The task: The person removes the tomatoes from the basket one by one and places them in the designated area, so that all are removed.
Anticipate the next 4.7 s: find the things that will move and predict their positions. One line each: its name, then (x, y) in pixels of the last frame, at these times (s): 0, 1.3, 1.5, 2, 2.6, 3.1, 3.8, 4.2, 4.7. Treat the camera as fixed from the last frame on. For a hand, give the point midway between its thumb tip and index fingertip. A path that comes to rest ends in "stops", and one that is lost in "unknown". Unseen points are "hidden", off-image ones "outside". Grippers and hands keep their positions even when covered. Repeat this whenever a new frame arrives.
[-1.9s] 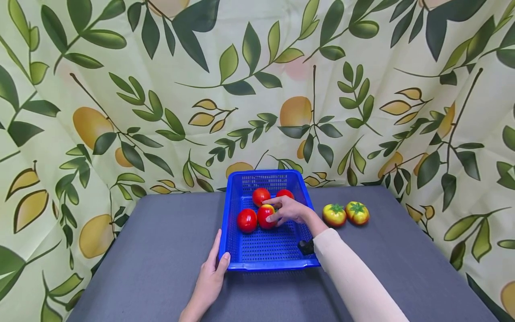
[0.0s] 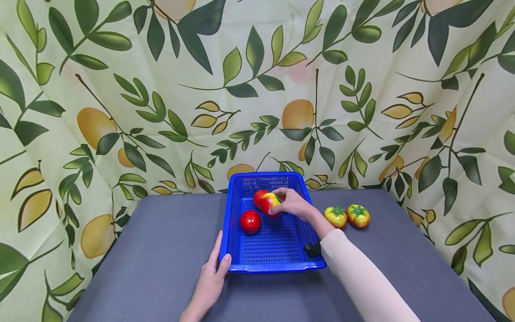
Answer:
red and yellow tomato: (271, 204) (284, 199) (286, 201) (295, 206) (314, 213) (326, 215) (342, 221) (361, 226) (386, 218)
right hand: (272, 205) (283, 200) (285, 203) (296, 205) (313, 212) (327, 213) (345, 219) (362, 224) (390, 218)

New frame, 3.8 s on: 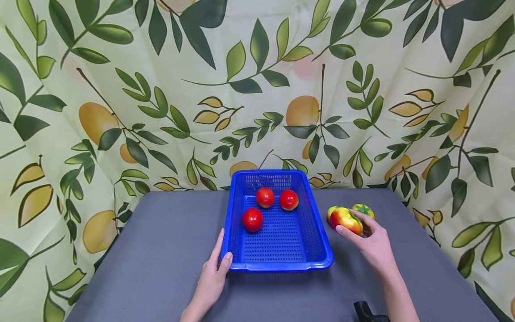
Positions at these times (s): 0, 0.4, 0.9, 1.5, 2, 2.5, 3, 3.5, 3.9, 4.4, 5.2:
red and yellow tomato: (346, 222) (366, 227) (391, 219) (393, 221) (388, 218) stops
right hand: (349, 220) (367, 225) (396, 219) (402, 220) (398, 217) (397, 216) (399, 215) (399, 215) (399, 215) (401, 215) (406, 219)

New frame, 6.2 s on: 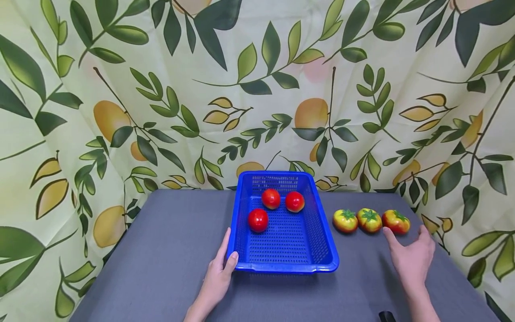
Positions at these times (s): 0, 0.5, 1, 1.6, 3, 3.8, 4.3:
right hand: (412, 229) (383, 226) (357, 226) (310, 232) (265, 222) (259, 223) (263, 227)

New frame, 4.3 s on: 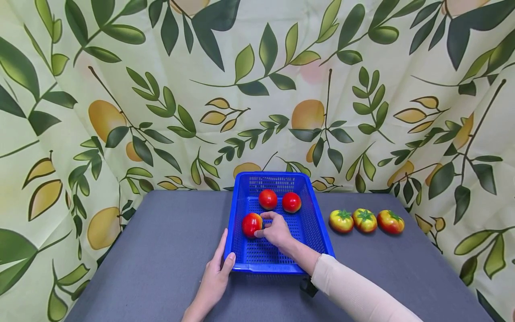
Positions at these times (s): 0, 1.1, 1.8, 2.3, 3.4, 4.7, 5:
red and yellow tomato: (253, 225) (253, 230) (252, 231) (252, 233) (257, 228) (283, 227) (291, 223)
right hand: (260, 228) (256, 229) (254, 232) (253, 233) (258, 228) (283, 226) (292, 222)

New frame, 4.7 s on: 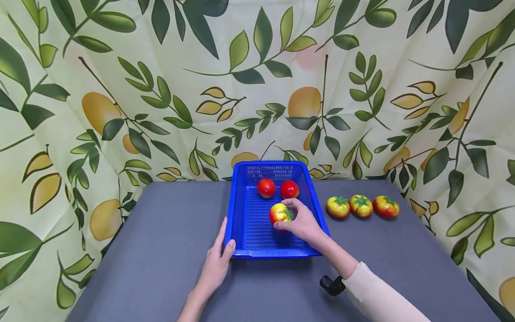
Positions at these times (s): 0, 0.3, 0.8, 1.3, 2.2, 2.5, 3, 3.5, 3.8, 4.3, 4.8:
red and yellow tomato: (281, 216) (289, 211) (305, 206) (325, 204) (363, 222) (361, 226) (353, 227) (351, 227) (350, 226) (350, 226) (349, 230)
right hand: (281, 215) (290, 211) (307, 204) (328, 201) (368, 217) (364, 222) (356, 224) (354, 222) (356, 225) stops

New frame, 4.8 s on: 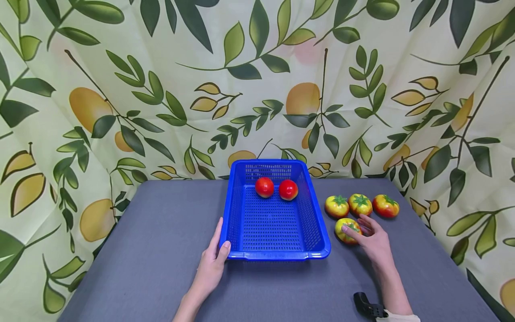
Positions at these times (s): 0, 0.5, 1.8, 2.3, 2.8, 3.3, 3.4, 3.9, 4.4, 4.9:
right hand: (358, 222) (365, 218) (368, 210) (337, 187) (288, 155) (264, 167) (263, 169) (264, 175) (265, 181) (261, 185)

